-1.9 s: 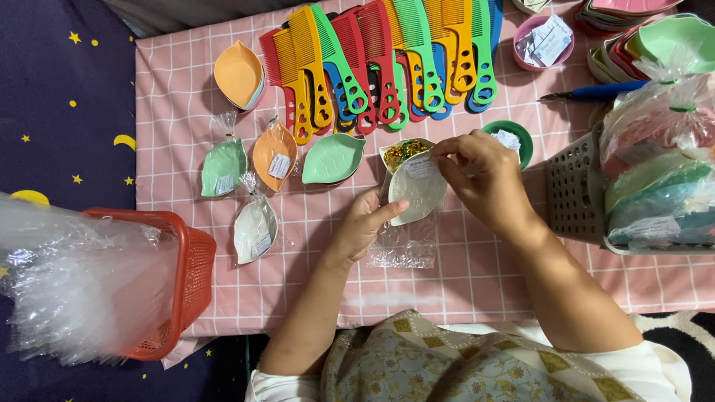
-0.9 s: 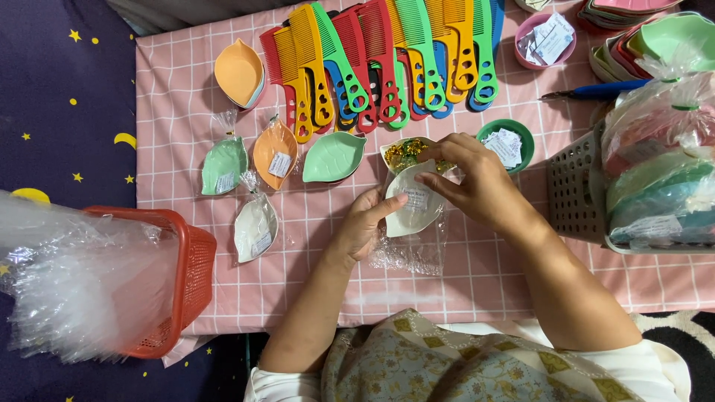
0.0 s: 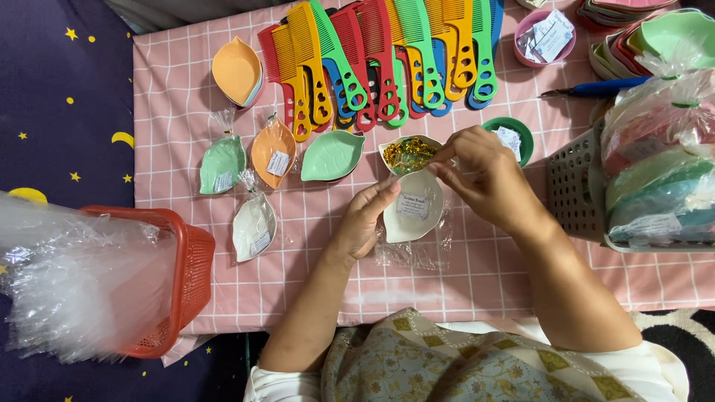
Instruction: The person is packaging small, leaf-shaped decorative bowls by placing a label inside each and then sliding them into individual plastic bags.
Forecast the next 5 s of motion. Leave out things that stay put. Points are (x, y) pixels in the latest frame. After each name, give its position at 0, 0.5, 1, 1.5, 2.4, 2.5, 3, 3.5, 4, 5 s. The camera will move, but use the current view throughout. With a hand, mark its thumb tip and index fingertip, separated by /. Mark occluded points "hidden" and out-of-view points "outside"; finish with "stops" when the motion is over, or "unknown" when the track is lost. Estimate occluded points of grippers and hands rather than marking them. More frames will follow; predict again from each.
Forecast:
white leaf-shaped bowl: (412, 208) (409, 218) (407, 221) (411, 226) (445, 189) (446, 189) (436, 208) (435, 208) (432, 208) (428, 215)
clear plastic bag: (413, 223) (411, 224) (407, 217) (411, 220) (441, 184) (441, 184) (433, 202) (433, 204) (429, 202) (426, 209)
small white paper label: (413, 205) (408, 219) (400, 215) (404, 224) (437, 189) (438, 191) (428, 206) (430, 207) (426, 205) (423, 213)
left hand: (396, 185)/(408, 175) (397, 182)/(413, 175) (394, 184)/(409, 171) (398, 185)/(409, 178) (401, 162)/(402, 155) (404, 163)/(404, 158) (403, 171)/(401, 169) (413, 176)/(413, 168) (408, 177)/(406, 175) (411, 180)/(408, 177)
right hand: (431, 168)/(433, 164) (420, 176)/(425, 173) (430, 191)/(431, 183) (435, 197)/(436, 185) (454, 155)/(459, 154) (452, 155)/(456, 144) (419, 178)/(431, 169) (422, 176)/(432, 157) (424, 179)/(434, 134) (417, 174)/(409, 169)

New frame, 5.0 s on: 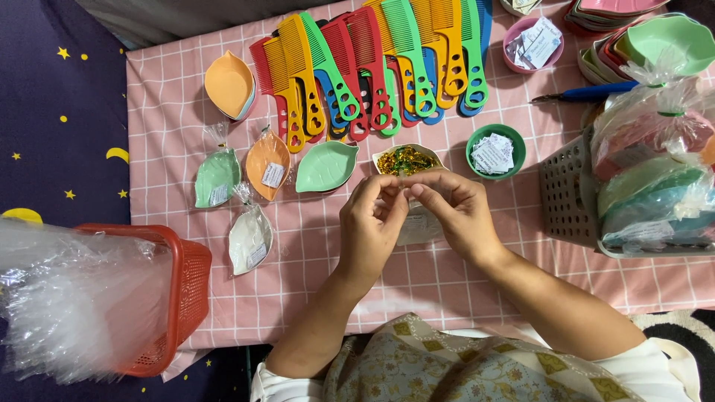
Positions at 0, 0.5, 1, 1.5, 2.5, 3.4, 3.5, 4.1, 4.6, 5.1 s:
white leaf-shaped bowl: (420, 226) (417, 226) (418, 222) (418, 217) (415, 223) (416, 225) (416, 225) (415, 225) (418, 226) (408, 234)
clear plastic bag: (418, 220) (414, 220) (415, 203) (416, 208) (414, 218) (415, 220) (415, 220) (414, 221) (417, 222) (409, 229)
small white paper label: (416, 223) hidden hidden hidden hidden hidden hidden hidden hidden (401, 242)
right hand: (408, 186)/(400, 181) (412, 202)/(409, 198) (417, 196)/(408, 195) (424, 196)/(420, 191) (417, 195)/(409, 199) (419, 196)/(422, 193) (421, 198)/(423, 194) (418, 197)/(419, 195) (417, 194)/(418, 191) (427, 188)/(415, 166)

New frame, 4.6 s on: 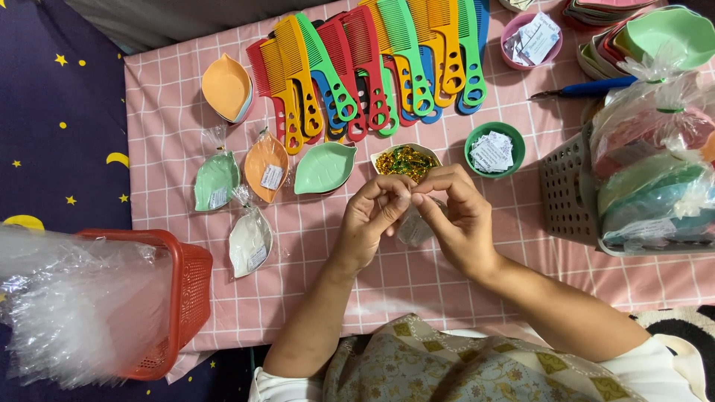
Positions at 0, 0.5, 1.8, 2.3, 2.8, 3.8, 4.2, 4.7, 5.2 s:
white leaf-shaped bowl: (417, 227) (406, 235) (404, 253) (379, 231) (364, 227) (365, 227) (376, 228) (383, 229) (385, 228)
clear plastic bag: (416, 222) (408, 229) (407, 247) (379, 226) (363, 221) (365, 223) (376, 223) (385, 224) (402, 198)
small white paper label: hidden (400, 243) (391, 267) (371, 245) (358, 242) (357, 243) (367, 243) (371, 241) (377, 238)
gold twist tie: hidden hidden hidden hidden hidden hidden (415, 166) (404, 182) (412, 192)
left hand: (405, 196)/(406, 194) (406, 193)/(408, 188) (414, 206)/(431, 206) (373, 183)/(391, 198) (351, 173)/(365, 180) (362, 173)/(377, 182) (375, 176)/(389, 191) (392, 190)/(405, 198) (401, 197)/(405, 197)
right hand: (415, 195)/(416, 191) (425, 188)/(413, 167) (425, 198)/(419, 200) (443, 156)/(439, 152) (430, 169)/(430, 164) (409, 168)/(407, 164) (422, 161)/(419, 166) (411, 178)/(407, 182) (418, 192)/(422, 189)

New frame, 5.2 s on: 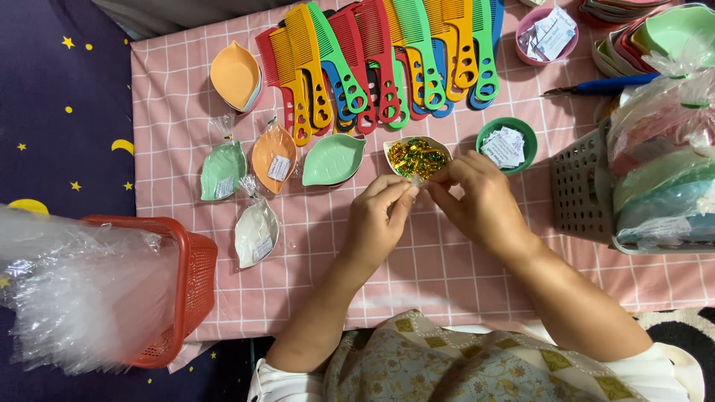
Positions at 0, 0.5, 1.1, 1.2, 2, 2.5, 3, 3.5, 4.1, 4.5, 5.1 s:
white leaf-shaped bowl: (396, 220) (397, 219) (425, 230) (426, 230) (413, 192) (409, 192) hidden hidden (429, 228) (442, 228) (429, 206)
clear plastic bag: (412, 191) (399, 214) (424, 225) (425, 226) (411, 208) (418, 211) (437, 228) (424, 217) (424, 220) (440, 223) (425, 201)
small white paper label: (387, 230) (393, 227) (429, 233) (430, 233) hidden hidden hidden hidden (431, 235) (454, 237) hidden
gold twist tie: (422, 185) (424, 189) (414, 196) (414, 198) (423, 207) (433, 207) (440, 206) (434, 208) hidden hidden hidden
left hand: (412, 190)/(415, 190) (400, 184)/(413, 185) (415, 194)/(421, 191) (412, 197)/(420, 188) (407, 205)/(419, 199) (414, 210)/(428, 209) (433, 219)/(446, 218) (420, 206)/(432, 204) (433, 204)/(418, 192) (409, 189)/(411, 186) (405, 182)/(405, 184)
right hand: (428, 185)/(432, 182) (436, 188)/(442, 189) (417, 199)/(423, 197) (418, 200)/(422, 201) (426, 212)/(426, 209) (439, 201)/(433, 203) (438, 208)/(438, 208) (438, 218)/(427, 183) (434, 195)/(434, 193) (432, 187)/(423, 186) (406, 211)/(411, 180)

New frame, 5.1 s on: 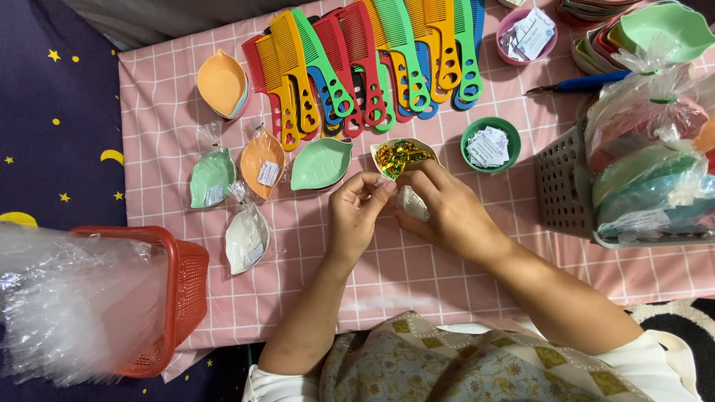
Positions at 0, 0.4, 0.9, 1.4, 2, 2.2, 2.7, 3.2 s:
white leaf-shaped bowl: (416, 207) (416, 206) (418, 208) (419, 210) (419, 212) (422, 215) (401, 191) (406, 196)
clear plastic bag: (412, 202) (412, 202) (414, 202) (416, 205) (416, 207) (420, 211) (399, 184) (404, 188)
right hand: (393, 212)/(397, 182) (397, 208)/(401, 187) (401, 199)/(399, 188) (397, 197)/(397, 191) (398, 197)/(399, 194) (402, 194)/(407, 187) (410, 169)/(405, 151) (412, 172)/(412, 177)

